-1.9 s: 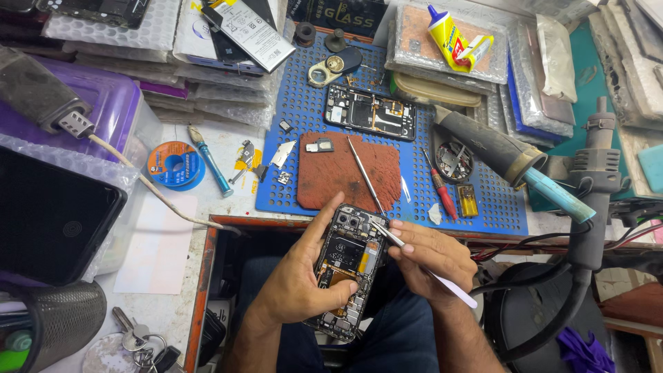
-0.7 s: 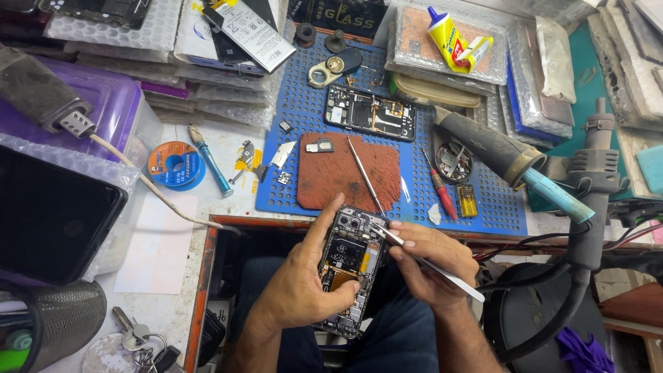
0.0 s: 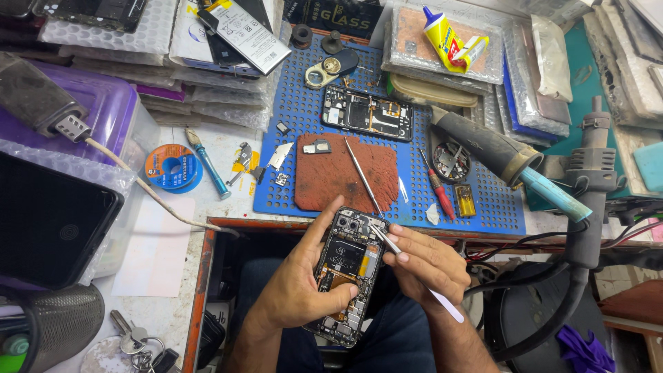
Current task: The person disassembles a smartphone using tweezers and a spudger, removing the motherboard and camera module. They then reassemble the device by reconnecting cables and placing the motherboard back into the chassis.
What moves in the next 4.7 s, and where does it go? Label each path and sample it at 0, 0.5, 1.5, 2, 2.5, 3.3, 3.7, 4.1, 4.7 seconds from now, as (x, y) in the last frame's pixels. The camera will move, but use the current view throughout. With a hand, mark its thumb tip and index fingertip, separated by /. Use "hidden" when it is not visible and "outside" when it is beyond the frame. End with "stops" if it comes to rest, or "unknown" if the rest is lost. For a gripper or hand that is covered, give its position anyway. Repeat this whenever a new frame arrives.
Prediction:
opened smartphone with copper and yellow patches: (346, 276) (346, 277) (348, 278) (348, 279) (348, 280) (349, 280) (348, 278) (352, 267) (355, 266)
metal tweezers: (417, 274) (415, 275) (414, 276) (414, 276) (414, 277) (415, 278) (413, 274) (480, 247) (431, 232)
right hand: (385, 252)/(400, 252) (383, 253)/(400, 253) (384, 253)/(399, 255) (383, 254)/(400, 256) (384, 255)/(402, 258) (385, 254)/(403, 258) (385, 252)/(405, 255) (473, 243)/(466, 222) (385, 239)/(391, 204)

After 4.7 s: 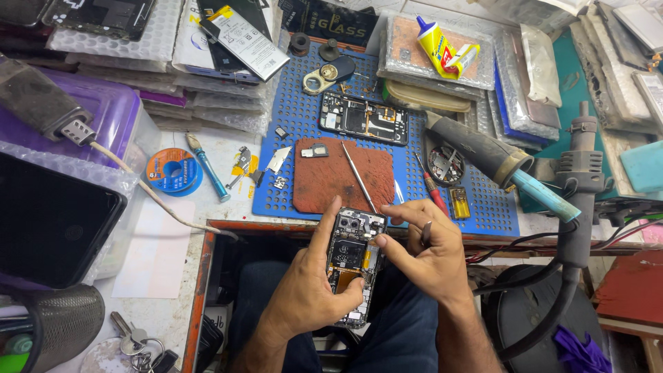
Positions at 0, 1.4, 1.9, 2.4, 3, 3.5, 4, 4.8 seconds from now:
metal tweezers: (426, 234) (409, 262) (407, 263) (414, 227) (420, 186) (392, 231) (393, 197) (382, 193)
small silver metal bracket: (375, 220) (371, 218) (372, 219) (372, 207) (370, 202) (359, 209) (354, 208) (349, 208)
right hand: (381, 241)/(387, 207) (374, 235)/(376, 221) (375, 237)/(381, 220) (383, 217)/(389, 206) (387, 198)/(384, 189) (356, 240)/(362, 205) (365, 202)/(365, 202) (355, 206)/(353, 189)

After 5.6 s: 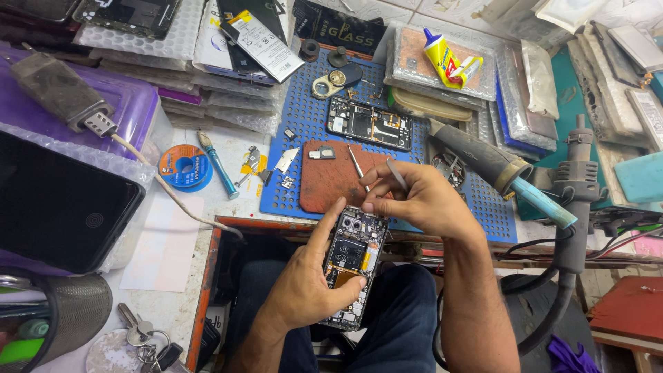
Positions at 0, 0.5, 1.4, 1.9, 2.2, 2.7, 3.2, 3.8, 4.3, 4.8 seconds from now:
opened smartphone with copper and yellow patches: (352, 267) (346, 261) (330, 267) (330, 264) (327, 264) (321, 259) (330, 262) stops
metal tweezers: (398, 177) (398, 162) (410, 146) (273, 111) (255, 117) (426, 139) (424, 225) (378, 239) (378, 232) (366, 233)
small silver metal bracket: (363, 209) (362, 202) (375, 194) (256, 151) (252, 149) (247, 154) stops
left hand: (359, 282)/(340, 199) (328, 238)/(366, 218) (319, 231)/(353, 220) (316, 226)/(355, 231) (318, 227)/(357, 239) (299, 220)/(350, 222) (305, 225)/(339, 203) (306, 229)/(333, 197) stops
right hand: (367, 204)/(362, 181) (369, 195)/(364, 171) (385, 187)/(381, 161) (257, 155)/(268, 139) (250, 153)/(255, 138) (439, 165)/(437, 150) (421, 242)/(403, 220) (351, 229)/(356, 210) (357, 225)/(362, 211) (353, 231)/(353, 214)

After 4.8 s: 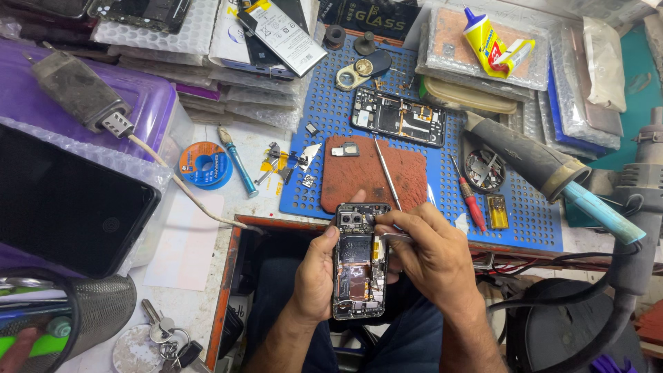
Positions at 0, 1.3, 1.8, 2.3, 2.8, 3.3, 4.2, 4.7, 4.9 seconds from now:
opened smartphone with copper and yellow patches: (360, 261) (366, 268) (367, 270) (363, 285) (364, 287) (363, 284) (353, 296) (365, 289) (363, 285)
metal tweezers: (397, 237) (409, 211) (411, 210) (403, 217) (472, 185) (445, 199) (452, 195) (441, 204) (439, 208)
left hand: (331, 228)/(364, 195) (343, 232)/(380, 204) (344, 235)/(382, 209) (368, 239)/(392, 240) (366, 239)/(390, 248) (370, 240)/(390, 249) (353, 233)/(385, 255) (371, 242)/(393, 249) (373, 242)/(391, 248)
right hand: (382, 234)/(383, 216) (395, 217)/(400, 210) (396, 218)/(396, 215) (395, 229)/(388, 224) (478, 196)/(466, 172) (443, 211)/(446, 179) (455, 201)/(448, 178) (434, 217)/(431, 195) (433, 221)/(430, 201)

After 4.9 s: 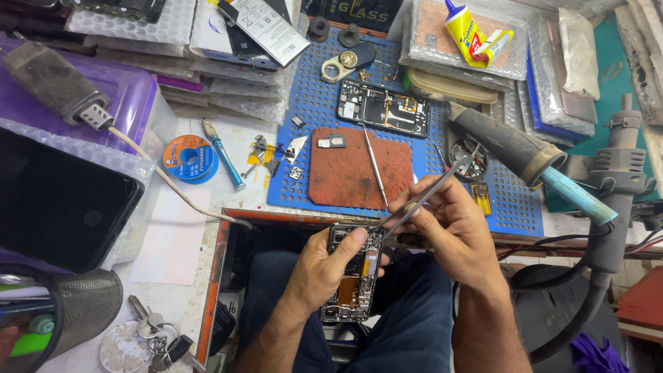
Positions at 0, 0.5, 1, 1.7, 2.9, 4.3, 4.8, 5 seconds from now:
metal tweezers: (424, 197) (426, 206) (419, 195) (420, 192) (422, 230) (381, 269) (378, 277) (375, 279)
left hand: (361, 231)/(378, 237) (362, 234)/(379, 241) (344, 227)/(379, 238) (337, 236)/(378, 216) (340, 238)/(375, 213) (341, 238)/(375, 211) (335, 228)/(371, 211) (337, 232)/(372, 211)
right hand: (419, 210)/(416, 190) (416, 219)/(415, 201) (413, 207)/(410, 190) (416, 201)/(413, 184) (380, 234)/(381, 222) (357, 262)/(360, 232) (355, 261)/(360, 237) (356, 261)/(360, 239)

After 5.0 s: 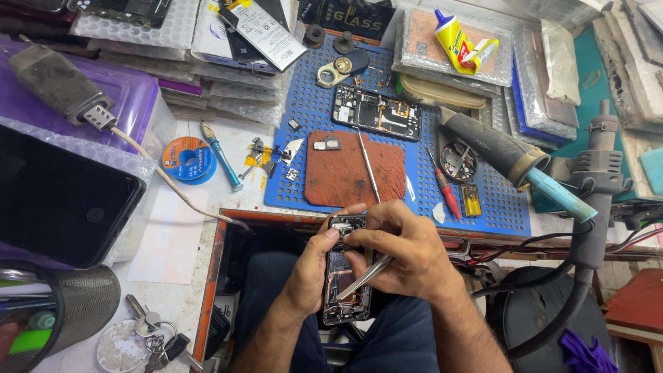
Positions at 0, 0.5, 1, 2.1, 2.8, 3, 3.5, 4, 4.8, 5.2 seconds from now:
metal tweezers: (368, 276) (369, 273) (371, 262) (417, 277) (404, 242) (403, 243) (389, 231) (382, 237) (395, 224) (385, 228)
right hand: (349, 258)/(352, 237) (350, 258)/(353, 236) (351, 257)/(351, 230) (383, 275)/(386, 258) (383, 238)/(377, 219) (380, 235)/(374, 220) (371, 229)/(376, 218) (378, 239)/(371, 224) (391, 231)/(377, 218) (386, 234)/(374, 220)

